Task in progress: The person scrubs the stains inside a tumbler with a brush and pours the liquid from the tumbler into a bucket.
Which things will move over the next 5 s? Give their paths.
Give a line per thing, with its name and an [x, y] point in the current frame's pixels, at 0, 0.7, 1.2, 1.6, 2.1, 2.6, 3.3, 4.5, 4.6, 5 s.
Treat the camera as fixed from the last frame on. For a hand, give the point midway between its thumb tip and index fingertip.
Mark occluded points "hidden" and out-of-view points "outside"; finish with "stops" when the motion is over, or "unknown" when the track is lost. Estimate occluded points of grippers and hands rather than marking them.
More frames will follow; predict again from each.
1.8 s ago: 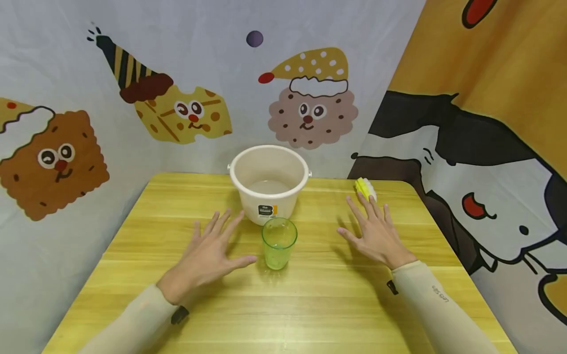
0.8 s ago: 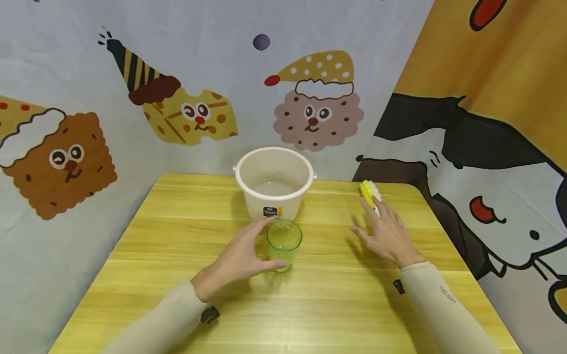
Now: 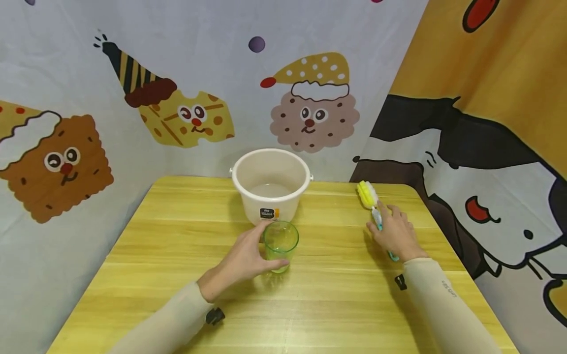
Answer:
yellow sponge brush with blue handle: [377, 216] [377, 217] [377, 217] [375, 217] [375, 217] [376, 215] [372, 213] [365, 208] stops
right hand: [376, 212] [383, 222] [382, 223] [380, 224] [379, 225] [380, 223] [376, 219] [372, 217] stops

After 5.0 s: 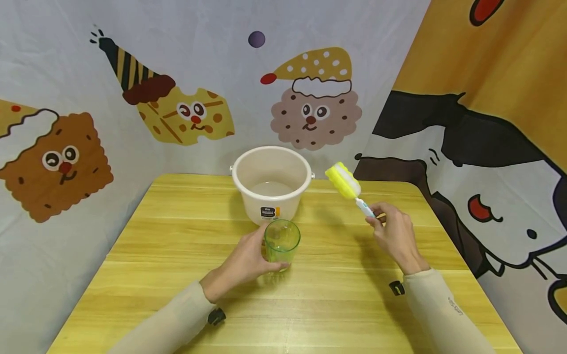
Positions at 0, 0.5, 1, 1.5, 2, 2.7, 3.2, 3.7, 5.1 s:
yellow sponge brush with blue handle: [363, 206] [357, 207] [353, 208] [347, 210] [340, 213] [334, 218] [333, 217] [332, 213] [324, 211]
right hand: [371, 215] [367, 216] [362, 216] [359, 217] [355, 219] [350, 219] [348, 216] [349, 209] [336, 203]

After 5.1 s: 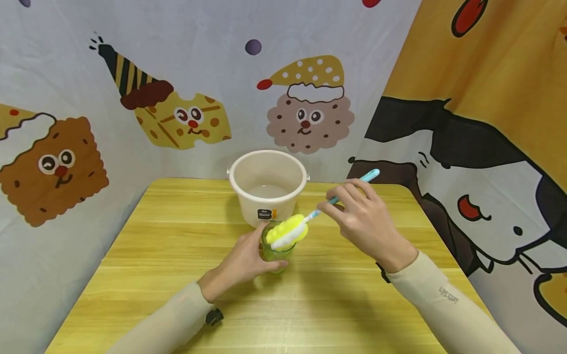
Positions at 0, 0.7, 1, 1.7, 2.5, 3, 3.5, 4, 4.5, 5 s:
yellow sponge brush with blue handle: [320, 210] [310, 210] [306, 211] [296, 214] [292, 218] [287, 222] [287, 224] [288, 223] [291, 224] [292, 224]
right hand: [332, 202] [317, 204] [314, 203] [303, 209] [296, 216] [290, 220] [287, 225] [288, 228] stops

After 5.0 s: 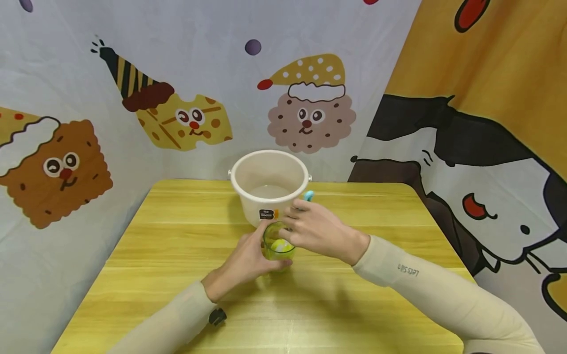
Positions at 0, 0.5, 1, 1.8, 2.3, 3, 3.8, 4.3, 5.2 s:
yellow sponge brush with blue handle: [293, 224] [294, 223] [296, 219] [298, 216] [301, 215] stops
right hand: [293, 230] [296, 229] [298, 224] [303, 219] [307, 215] [306, 215] [303, 212] stops

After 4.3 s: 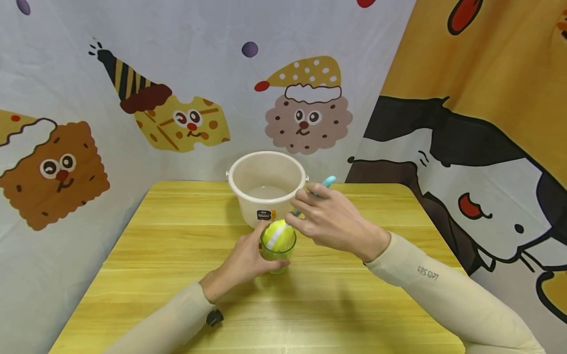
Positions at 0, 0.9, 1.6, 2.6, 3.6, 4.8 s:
right hand: [302, 212] [304, 210] [304, 210] [305, 212] [303, 218] [300, 224]

